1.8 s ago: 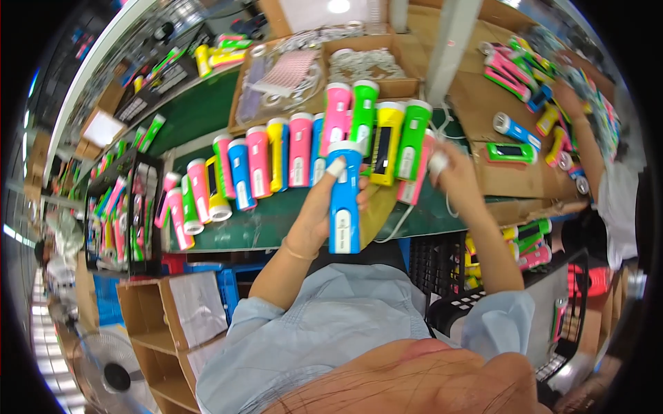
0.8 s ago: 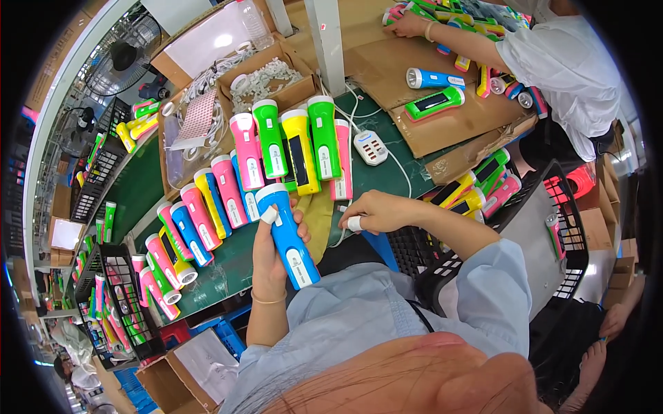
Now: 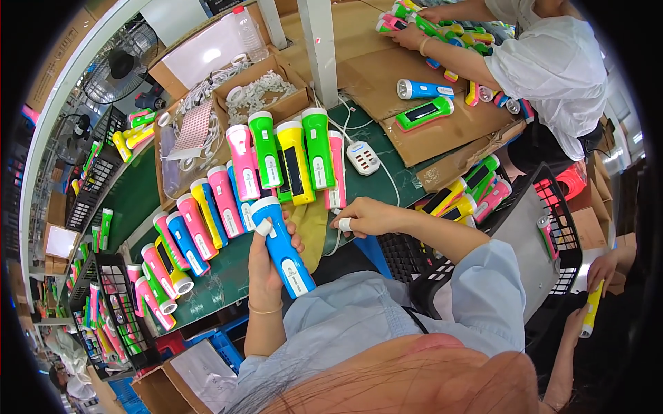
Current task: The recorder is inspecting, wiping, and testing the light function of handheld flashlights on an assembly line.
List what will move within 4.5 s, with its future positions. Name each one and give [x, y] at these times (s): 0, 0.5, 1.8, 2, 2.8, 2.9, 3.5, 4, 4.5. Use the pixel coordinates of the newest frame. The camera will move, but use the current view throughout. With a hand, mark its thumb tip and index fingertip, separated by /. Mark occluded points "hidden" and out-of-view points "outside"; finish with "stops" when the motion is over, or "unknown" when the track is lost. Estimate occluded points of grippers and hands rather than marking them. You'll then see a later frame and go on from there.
blue and pink flashlight: [281, 248] [277, 246] [227, 244] [223, 246] [262, 234] [261, 236] [267, 231] [255, 234] [256, 234]
white charging cable: [337, 242] [335, 243] [306, 232] [306, 232] [334, 243] [332, 243] [325, 245] stops
left hand: [267, 220]/[286, 215] [273, 224]/[282, 216] [198, 217]/[228, 199] [199, 217]/[223, 194] [271, 216]/[269, 207] [274, 220]/[264, 204] [292, 226]/[261, 209] [239, 204]/[242, 192] [216, 206]/[245, 191]
right hand: [341, 226]/[336, 229] [341, 225]/[336, 230] [295, 287]/[282, 285] [302, 282]/[277, 281] [319, 219]/[326, 233] [314, 215]/[324, 226] [288, 216]/[298, 215] [284, 207]/[269, 198] [274, 236]/[271, 228]

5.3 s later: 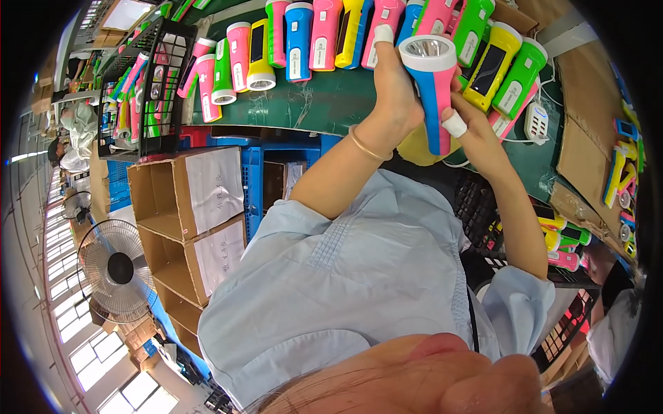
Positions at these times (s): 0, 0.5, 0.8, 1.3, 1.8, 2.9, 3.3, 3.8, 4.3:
pink and green flashlight: [437, 14] [438, 11] [436, 6] [440, 111] [413, 94] [416, 67] [423, 80] [435, 85] [425, 81]
white charging cable: [459, 165] [459, 165] [459, 165] [459, 165] [505, 149] [462, 160] [451, 164] [460, 166] [521, 152]
left hand: [373, 32]/[439, 45] [437, 48]/[411, 14] [437, 37]/[411, 18] [437, 128]/[444, 93] [421, 59]/[443, 72] [415, 32]/[430, 38] [433, 41]/[440, 47] [431, 33]/[453, 51] [382, 34]/[445, 41]
right hand: [441, 111]/[436, 90] [562, 119]/[548, 110] [525, 132]/[510, 125] [434, 123]/[440, 95] [443, 115]/[441, 91] [470, 110]/[468, 102] [438, 135]/[438, 126] [448, 144]/[444, 135] [432, 173]/[451, 135]

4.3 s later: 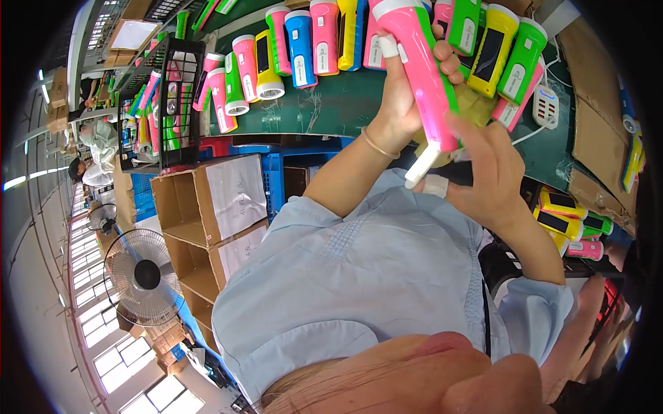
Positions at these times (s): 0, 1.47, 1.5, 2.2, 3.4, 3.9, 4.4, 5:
pink and green flashlight: [421, 75] [437, 86] [437, 86] [429, 79] [550, 65] [585, 49] [585, 49] hidden
green and pink flashlight: hidden hidden hidden hidden hidden outside [437, 55] [412, 110]
white charging cable: [526, 137] [473, 152] [473, 152] [472, 155] [484, 151] stops
left hand: [374, 32]/[437, 31] [467, 105]/[441, 59] [468, 104]/[441, 59] [407, 26]/[427, 34] outside outside [394, 62]/[406, 66] [424, 88]/[447, 88]
right hand: [439, 167]/[451, 126] [475, 90]/[476, 94] [472, 88]/[475, 90] [447, 101]/[434, 84] [573, 93]/[555, 84] [619, 127]/[617, 116] [500, 55]/[499, 23] [477, 97]/[474, 74]

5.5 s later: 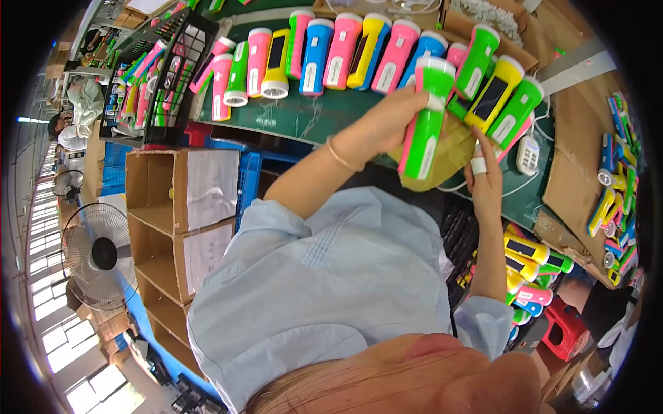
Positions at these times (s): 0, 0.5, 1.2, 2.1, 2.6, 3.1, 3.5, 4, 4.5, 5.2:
green and pink flashlight: [426, 119] [431, 104] [408, 99] [413, 113] [419, 125] [425, 119] [433, 115] [423, 121] [427, 113] [427, 158]
white charging cable: [454, 188] [458, 184] [474, 170] [451, 186] [451, 183] [443, 184] [440, 186] [440, 185] [454, 177] [454, 177]
left hand: [439, 99]/[446, 105] [430, 69]/[450, 73] [385, 43]/[425, 63] [430, 104]/[431, 95] [437, 139]/[430, 91] [444, 138]/[425, 93] [443, 138]/[423, 88] [436, 100]/[433, 83] [395, 63]/[425, 87] [436, 187]/[435, 168]
right hand: [479, 153]/[473, 133] [474, 138]/[468, 127] [411, 188]/[407, 165] [457, 144]/[446, 148] [456, 132]/[453, 141] [447, 121]/[455, 131] [447, 121]/[451, 128] [437, 139]/[433, 123] [423, 132]/[422, 114] [455, 141]/[469, 120]

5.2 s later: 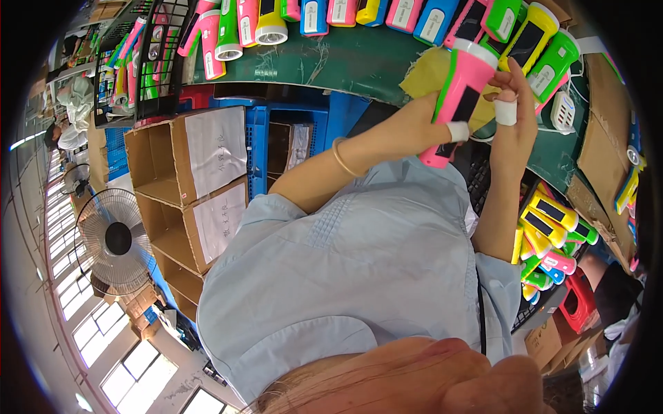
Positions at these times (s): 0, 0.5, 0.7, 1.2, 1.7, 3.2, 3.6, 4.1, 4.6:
green and pink flashlight: [459, 103] [439, 109] [435, 113] [524, 84] [457, 79] hidden hidden hidden hidden
pink and green flashlight: hidden hidden hidden hidden hidden [464, 116] [443, 71] [445, 61] [418, 27]
white charging cable: [481, 140] [481, 140] [481, 140] [481, 140] [481, 140] [481, 140] [479, 141] [537, 137] [479, 138]
left hand: [471, 137]/[467, 116] [454, 153]/[443, 114] [441, 143]/[442, 143] [440, 59]/[473, 82] [418, 8]/[481, 49] [445, 108]/[475, 101] [454, 40]/[468, 52] [463, 37]/[471, 39] outside
right hand: [493, 87]/[506, 64] [438, 74]/[462, 62] [468, 71]/[475, 57] [496, 92]/[519, 86] [468, 94]/[458, 80] [491, 67]/[496, 52] [494, 104]/[495, 79] [487, 114]/[481, 103] [493, 91]/[491, 83]

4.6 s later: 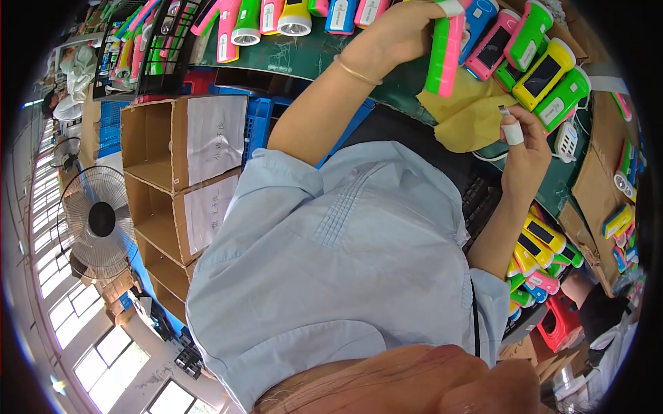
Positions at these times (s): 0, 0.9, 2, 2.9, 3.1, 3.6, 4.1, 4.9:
pink and green flashlight: [446, 43] [465, 74] [473, 127] [474, 98] [474, 99] [474, 102] [464, 106] [423, 110]
white charging cable: [489, 158] [544, 157] [545, 161] [494, 154] [494, 155] [495, 156] [494, 157] [485, 157]
left hand: [467, 13]/[462, 6] [431, 4]/[484, 38] [467, 164]/[480, 100] [471, 134]/[474, 74] [472, 137]/[475, 83] [469, 141]/[474, 70] [460, 138]/[472, 76] [436, 106]/[435, 82]
right hand: [507, 116]/[506, 108] [452, 157]/[479, 126] [489, 139]/[493, 113] [497, 132]/[495, 133] [497, 133]/[496, 135] [500, 136]/[497, 132] [508, 143]/[502, 115] [497, 143]/[488, 118]

